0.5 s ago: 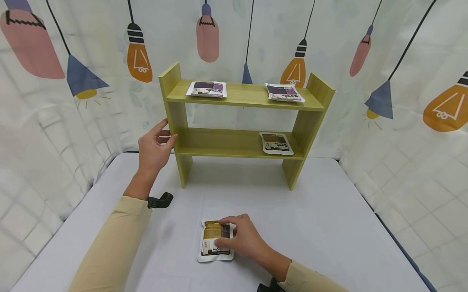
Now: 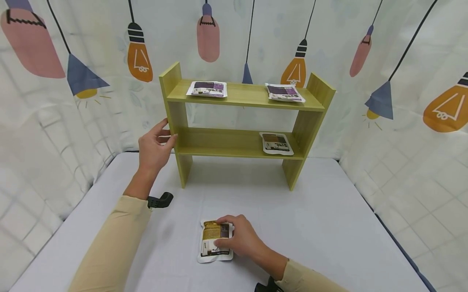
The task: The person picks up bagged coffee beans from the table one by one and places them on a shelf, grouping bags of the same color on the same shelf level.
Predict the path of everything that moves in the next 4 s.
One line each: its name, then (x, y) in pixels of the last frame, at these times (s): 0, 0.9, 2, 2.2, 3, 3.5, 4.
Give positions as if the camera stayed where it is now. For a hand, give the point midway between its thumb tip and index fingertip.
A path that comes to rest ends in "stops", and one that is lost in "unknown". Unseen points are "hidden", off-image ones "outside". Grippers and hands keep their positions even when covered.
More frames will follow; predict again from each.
yellow and white coffee bean bag: (216, 241) (216, 241) (212, 237) (212, 234) (211, 220) (209, 211) (206, 202)
right hand: (206, 238) (206, 238) (202, 233) (202, 230) (203, 217) (201, 208) (199, 200)

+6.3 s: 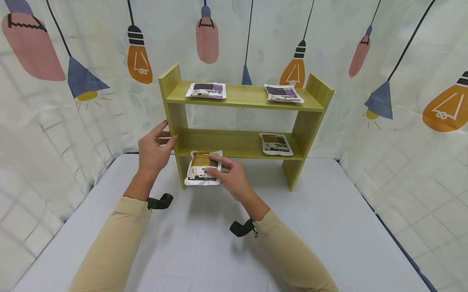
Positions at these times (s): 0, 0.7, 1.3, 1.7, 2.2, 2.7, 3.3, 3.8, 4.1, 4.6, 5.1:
yellow and white coffee bean bag: (203, 168) (203, 164) (203, 161) (203, 158) (204, 154) (203, 151) (204, 146) (204, 144) stops
right hand: (199, 164) (197, 165) (197, 163) (197, 161) (198, 156) (197, 154) (198, 150) (198, 147) (198, 146) (198, 146) (196, 151)

